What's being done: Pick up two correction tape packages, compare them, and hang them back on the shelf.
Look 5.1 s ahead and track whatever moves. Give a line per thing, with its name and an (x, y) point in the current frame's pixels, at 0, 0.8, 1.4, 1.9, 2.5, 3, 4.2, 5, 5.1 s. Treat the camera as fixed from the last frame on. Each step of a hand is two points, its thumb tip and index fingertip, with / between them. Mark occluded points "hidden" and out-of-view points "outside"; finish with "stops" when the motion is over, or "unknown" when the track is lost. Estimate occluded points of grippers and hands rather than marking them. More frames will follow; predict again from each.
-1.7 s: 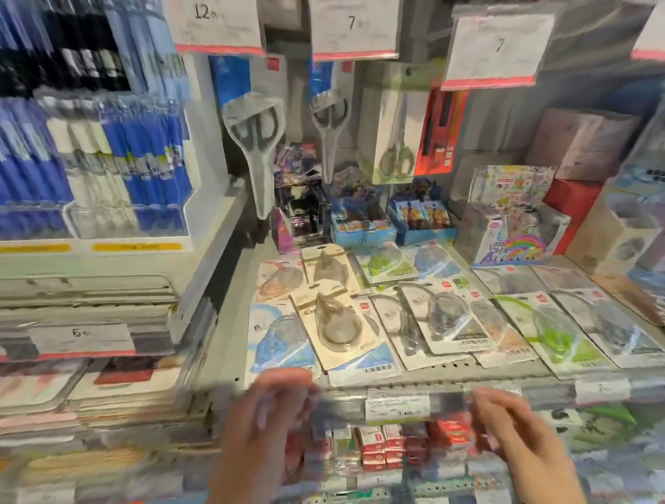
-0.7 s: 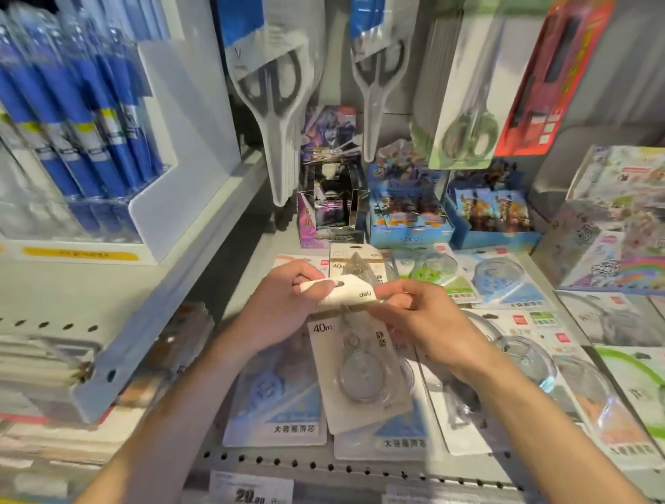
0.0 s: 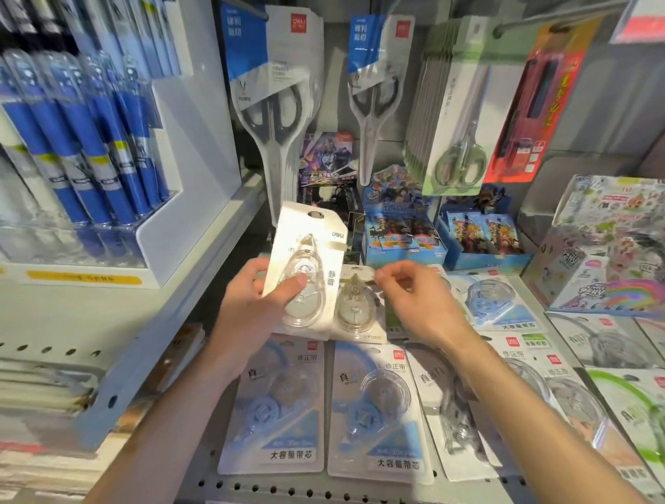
beige 40m correction tape package: (304, 272) (295, 274) (309, 275) (404, 347) outside outside outside outside outside
beige 40m correction tape package: (356, 304) (355, 296) (413, 282) outside outside outside hidden outside hidden
left hand: (302, 274)/(290, 261) (290, 277)/(277, 267) (310, 286)/(295, 271) (425, 424)/(417, 383) outside outside outside outside outside
right hand: (377, 272)/(375, 275) (340, 299)/(375, 249) (415, 285)/(422, 270) outside/(656, 465) outside outside outside outside outside

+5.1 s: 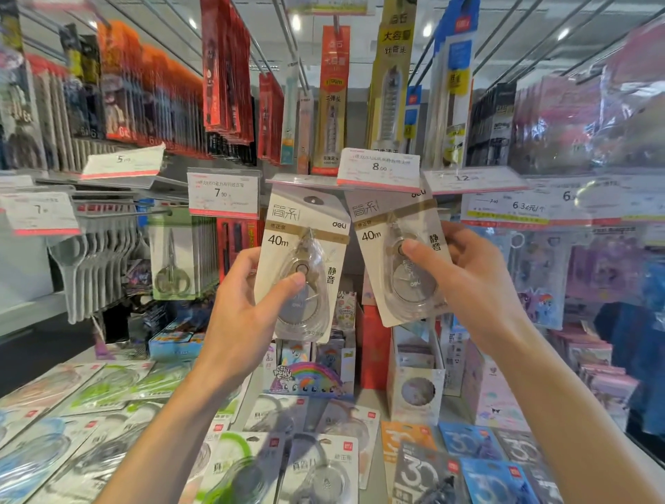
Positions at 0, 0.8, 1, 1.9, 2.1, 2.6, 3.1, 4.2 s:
beige 40m correction tape package: (301, 264) (299, 271) (287, 276) (310, 225) (308, 226) (307, 235) (287, 245) (306, 266)
beige 40m correction tape package: (401, 253) (407, 262) (420, 265) (427, 264) (417, 251) (400, 260) (387, 259) (369, 256)
left hand: (298, 273)/(288, 253) (292, 284)/(284, 263) (282, 291)/(277, 269) (303, 237)/(293, 214) (301, 239)/(292, 216) (302, 250)/(294, 226) (282, 261)/(275, 238) (300, 277)/(292, 257)
right hand: (409, 242)/(414, 226) (416, 247)/(419, 239) (432, 246)/(429, 234) (433, 262)/(443, 246) (417, 253)/(429, 243) (400, 254)/(412, 253) (395, 259)/(397, 251) (392, 275)/(385, 271)

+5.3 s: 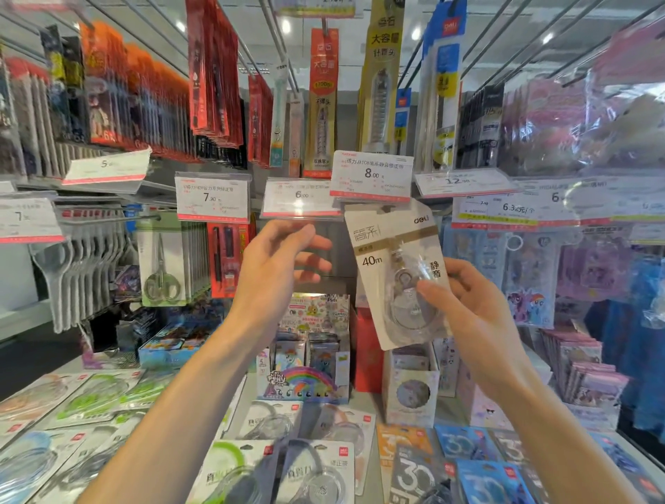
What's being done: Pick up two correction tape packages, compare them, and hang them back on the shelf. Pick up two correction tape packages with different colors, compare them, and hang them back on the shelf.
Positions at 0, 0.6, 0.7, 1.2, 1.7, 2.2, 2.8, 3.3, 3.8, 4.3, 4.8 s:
beige 40m correction tape package: (400, 273) (389, 265) (386, 265) (363, 261) (365, 260) (362, 261) (355, 266) stops
left hand: (308, 227)/(311, 229) (308, 203)/(311, 201) (307, 206)/(311, 202) (327, 254)/(322, 242) (345, 255)/(347, 251) (339, 266)/(338, 259) (272, 416)/(273, 415) outside outside outside (44, 406)/(55, 381)
right hand: (426, 279)/(420, 265) (411, 260)/(412, 242) (408, 261)/(409, 244) (373, 275)/(381, 267) (376, 274)/(381, 264) (381, 280)/(385, 276) (437, 450)/(431, 449) outside (93, 463)/(88, 449) (80, 374)/(76, 367) (51, 383)/(61, 383)

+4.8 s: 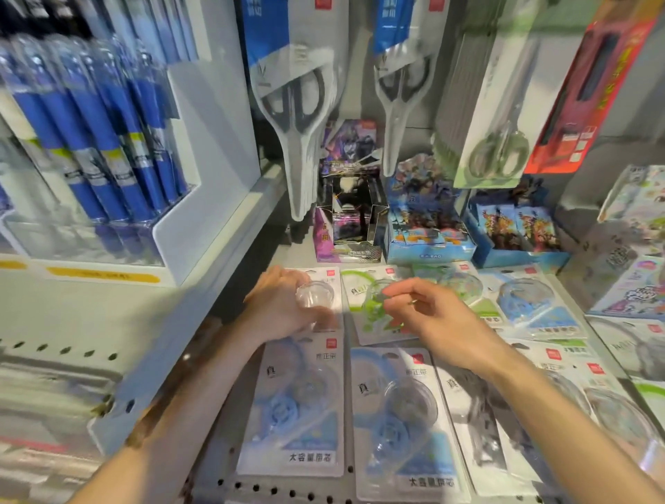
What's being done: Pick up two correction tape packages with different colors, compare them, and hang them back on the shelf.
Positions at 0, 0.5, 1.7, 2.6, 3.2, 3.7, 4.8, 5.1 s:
orange correction tape package: (314, 297) (336, 269) (406, 311) (472, 308) outside outside outside outside
blue correction tape package: (294, 403) (294, 403) (298, 365) (412, 302) outside outside hidden hidden
left hand: (335, 315)/(310, 280) (347, 284)/(323, 247) (335, 367)/(309, 326) (409, 299)/(369, 251) outside/(603, 220) outside unknown
right hand: (381, 300)/(380, 297) (353, 263)/(360, 258) (403, 301)/(400, 287) (435, 296)/(425, 267) outside outside outside outside

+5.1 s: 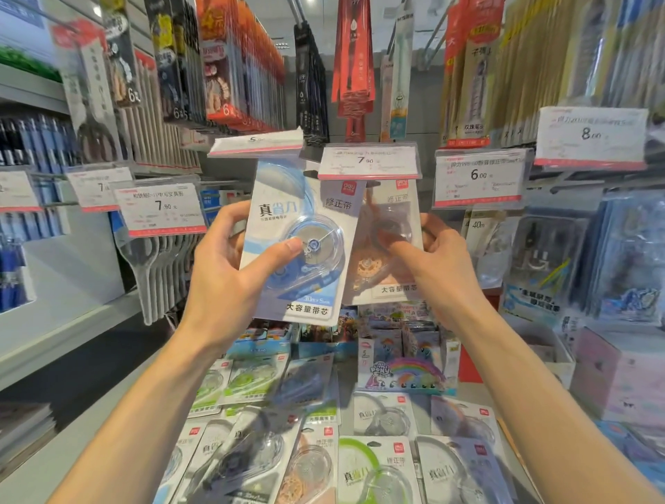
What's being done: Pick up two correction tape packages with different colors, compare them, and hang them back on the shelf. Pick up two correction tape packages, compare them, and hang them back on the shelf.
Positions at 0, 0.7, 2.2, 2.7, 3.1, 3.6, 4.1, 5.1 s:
blue correction tape package: (301, 241) (335, 255) (377, 238) (371, 235) (372, 240) stops
left hand: (294, 241)/(274, 208) (331, 259)/(311, 240) (345, 202)/(344, 184) (331, 223)/(327, 211) (346, 234)/(345, 232) (344, 238)/(338, 228) (285, 320)/(287, 317) (168, 378)/(166, 377)
right hand: (382, 237)/(394, 222) (413, 263)/(419, 261) (399, 230)/(407, 224) (392, 242)/(403, 241) (392, 238)/(403, 228) (398, 244)/(399, 240) (420, 336)/(414, 338) (228, 385)/(220, 388)

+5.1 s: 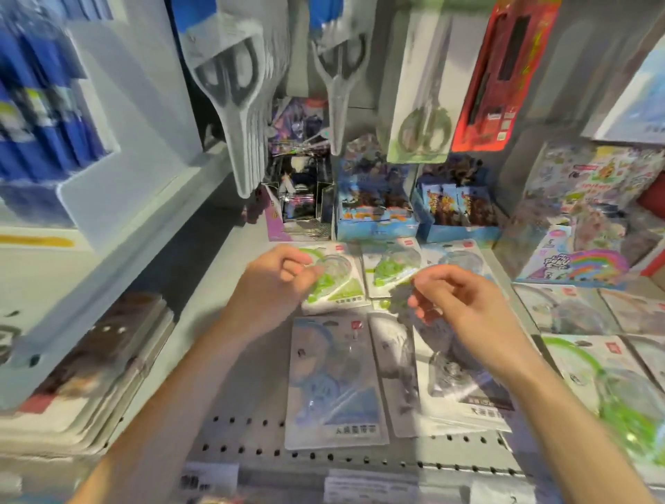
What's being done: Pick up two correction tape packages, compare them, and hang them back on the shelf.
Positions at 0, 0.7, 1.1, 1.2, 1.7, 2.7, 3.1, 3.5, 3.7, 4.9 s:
green correction tape package: (330, 276) (320, 259) (353, 260) (383, 257) (398, 265) (402, 278) (447, 274) (653, 278) outside outside
blue correction tape package: (332, 380) (332, 380) (332, 380) (332, 380) (314, 333) (355, 270) (380, 264) (540, 247) outside outside
left hand: (316, 269)/(312, 267) (331, 264)/(308, 240) (352, 278)/(338, 243) (355, 301)/(343, 265) (336, 341)/(324, 299) (364, 271)/(333, 227) (379, 269)/(364, 241) (543, 263)/(490, 211) outside/(643, 211) outside
right hand: (418, 282)/(414, 286) (380, 261)/(377, 255) (362, 253)/(369, 243) (390, 246)/(400, 238) (405, 251)/(411, 243) (374, 266)/(379, 248) (437, 279)/(429, 249) outside/(661, 249) outside outside

